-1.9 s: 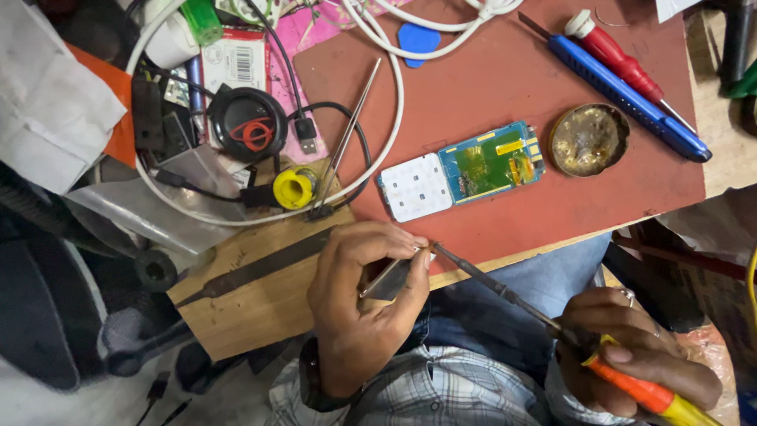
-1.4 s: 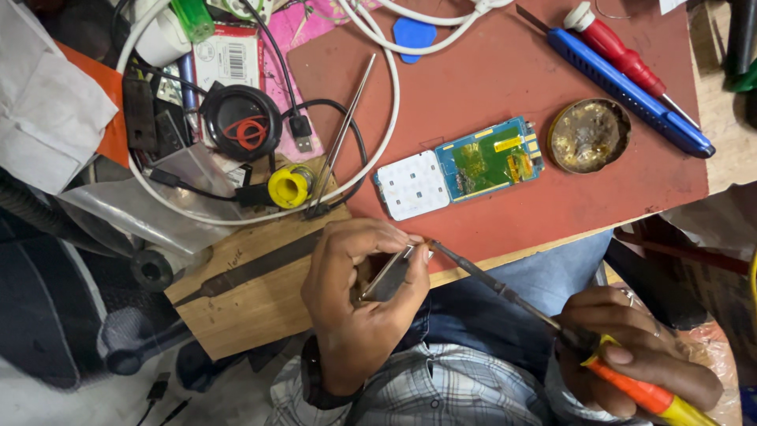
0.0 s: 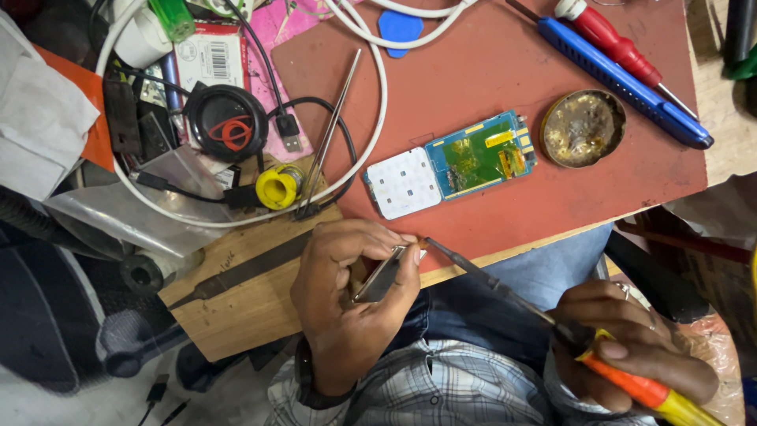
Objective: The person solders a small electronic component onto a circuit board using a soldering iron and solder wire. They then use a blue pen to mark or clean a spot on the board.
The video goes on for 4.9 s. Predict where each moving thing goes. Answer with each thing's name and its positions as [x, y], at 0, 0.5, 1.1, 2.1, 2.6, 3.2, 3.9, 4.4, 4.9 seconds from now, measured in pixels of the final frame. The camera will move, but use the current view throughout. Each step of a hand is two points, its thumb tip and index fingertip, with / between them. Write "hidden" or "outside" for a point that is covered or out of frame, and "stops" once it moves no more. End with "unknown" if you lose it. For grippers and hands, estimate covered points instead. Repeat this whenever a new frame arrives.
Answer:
soldering iron with orange and yellow handle: [570, 337] [639, 337] outside outside outside [599, 248] [576, 269] [596, 246] [618, 244]
phone circuit board with white keypad: [447, 166] [447, 166] [478, 127] [444, 244] [456, 171] [424, 99] [430, 114] [434, 103] [468, 83]
small metal-framed phone display: [383, 275] [381, 265] [394, 253] [394, 253] [394, 253] [394, 253] [394, 253] [394, 253] hidden
left hand: [415, 250]/[382, 244] [417, 243]/[383, 233] [455, 217]/[450, 142] [376, 334]/[453, 197] [444, 244]/[463, 144] [428, 127]/[453, 71] [444, 147]/[449, 116] [432, 131]/[428, 106] [431, 124]/[436, 50]
right hand: [566, 371]/[611, 333] [675, 385]/[672, 335] outside/[754, 373] outside/[744, 391] outside/[741, 370] [609, 295]/[639, 259] [577, 287]/[573, 264] [597, 278]/[642, 229] [642, 279]/[632, 241]

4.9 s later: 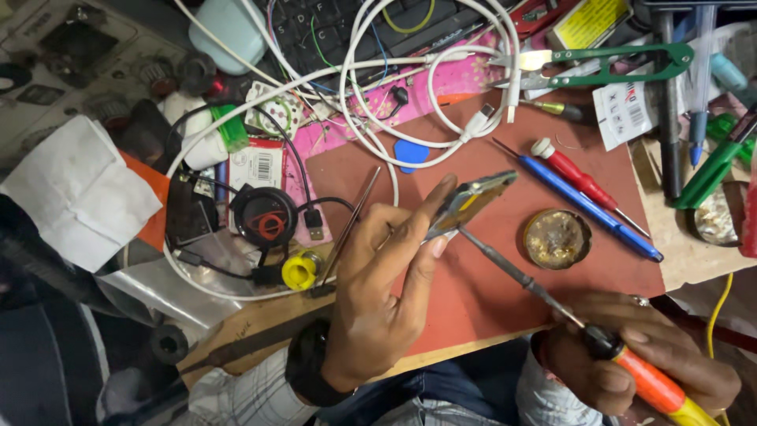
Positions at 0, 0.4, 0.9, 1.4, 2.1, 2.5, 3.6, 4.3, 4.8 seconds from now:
soldering iron with orange and yellow handle: [600, 342] [589, 343] [581, 347] [582, 343] [580, 345] [583, 347] [576, 350] stops
right hand: [623, 378]/[612, 341] [591, 377]/[614, 334] [616, 341]/[591, 314] [608, 370]/[603, 340] [595, 388]/[602, 341] [609, 357]/[591, 320] [615, 358]/[596, 336] [604, 347]/[566, 326] [611, 346]/[573, 326]

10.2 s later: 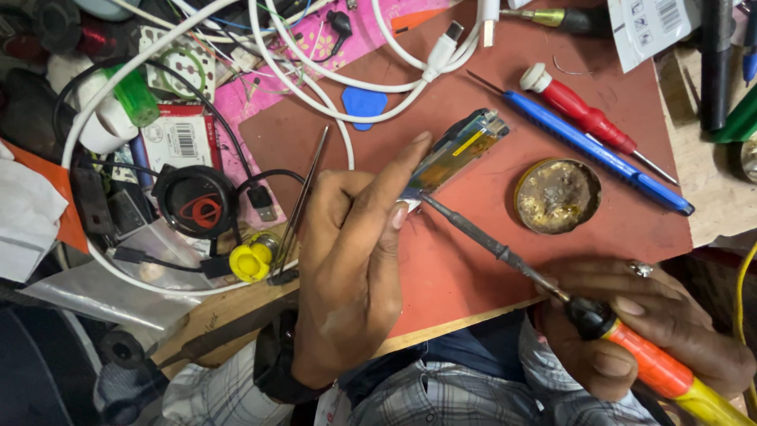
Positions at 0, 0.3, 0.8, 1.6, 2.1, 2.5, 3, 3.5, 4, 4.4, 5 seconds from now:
soldering iron with orange and yellow handle: [588, 316] [590, 317] [596, 317] [594, 318] [591, 318] [592, 320] [592, 320] [591, 320] [588, 321] [621, 326] [725, 390]
phone circuit board with white keypad: [448, 157] [448, 158] [448, 158] [449, 158] [448, 159] [447, 158] [447, 158] [447, 158] [446, 159] [441, 159] [425, 214]
left hand: [388, 211]/[410, 147] [389, 212]/[410, 149] [389, 213]/[409, 152] [388, 212]/[408, 149] [389, 210]/[407, 148] [388, 213]/[406, 155] [389, 211]/[403, 154] [390, 211]/[402, 157] [397, 208]/[403, 153] [386, 211]/[399, 147] [372, 257]/[384, 174]
right hand: [624, 310]/[573, 279] [630, 312]/[572, 283] [628, 306]/[579, 282] [630, 308]/[580, 283] [630, 309]/[574, 282] [630, 307]/[577, 282] [631, 308]/[581, 283] [632, 311]/[584, 286] [624, 309]/[580, 287] [660, 324]/[608, 293] outside

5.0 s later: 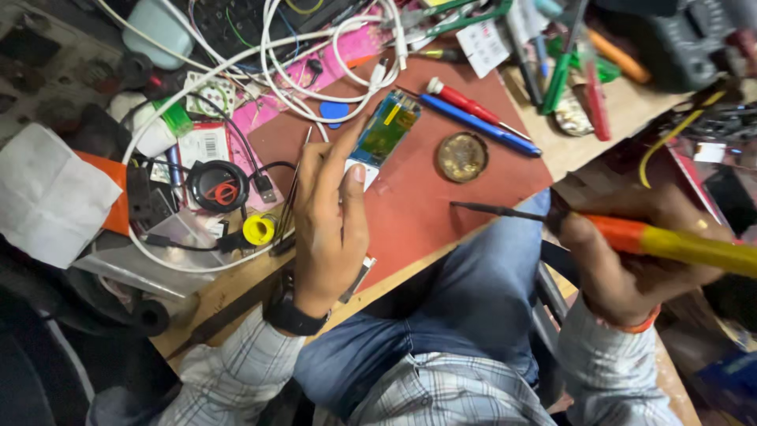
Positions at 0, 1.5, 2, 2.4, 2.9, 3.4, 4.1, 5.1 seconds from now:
soldering iron with orange and yellow handle: [565, 221] outside hidden hidden hidden hidden hidden hidden
phone circuit board with white keypad: [381, 138] [380, 172] [377, 163] [378, 156] [381, 161] [383, 166] [385, 168] [382, 185]
left hand: [353, 168]/[355, 119] [359, 190]/[365, 144] [360, 188]/[358, 136] [358, 182]/[358, 129] [358, 184]/[363, 136] [360, 182]/[369, 140] [354, 184]/[375, 143] [382, 222]/[368, 156]
right hand: [590, 216]/[605, 204] outside [599, 80]/[648, 44] [418, 219]/[373, 178] [571, 167]/[585, 161] [421, 200]/[422, 177] [434, 206]/[433, 194] [508, 120]/[519, 112]

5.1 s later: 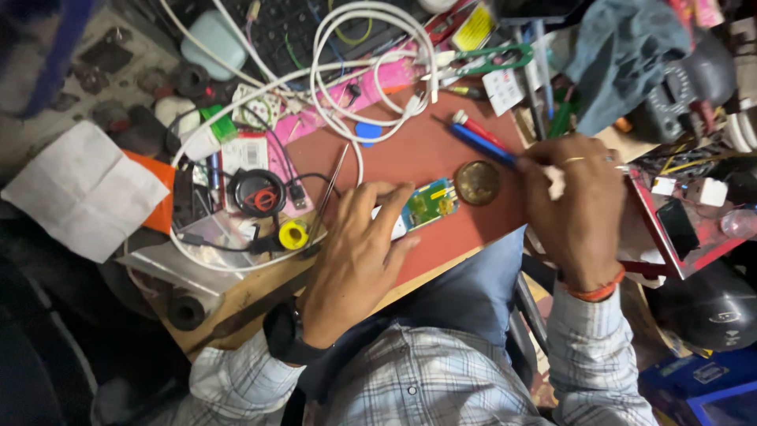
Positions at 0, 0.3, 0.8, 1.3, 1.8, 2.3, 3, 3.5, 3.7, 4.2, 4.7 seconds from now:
blue pen-shaped craft knife: [494, 150] [501, 161] [561, 236] [539, 291] [507, 263] [501, 258] [506, 266] [504, 288] [498, 296] [505, 298] [510, 282]
right hand: [521, 163]/[530, 158] [529, 184]/[540, 171] [590, 243]/[610, 231] [492, 271]/[503, 250] [442, 229]/[444, 214] [435, 229]/[437, 211] [440, 233]/[441, 218] [444, 242]/[447, 229] [442, 246]/[448, 233] [448, 254]/[454, 244] [452, 246]/[463, 230]

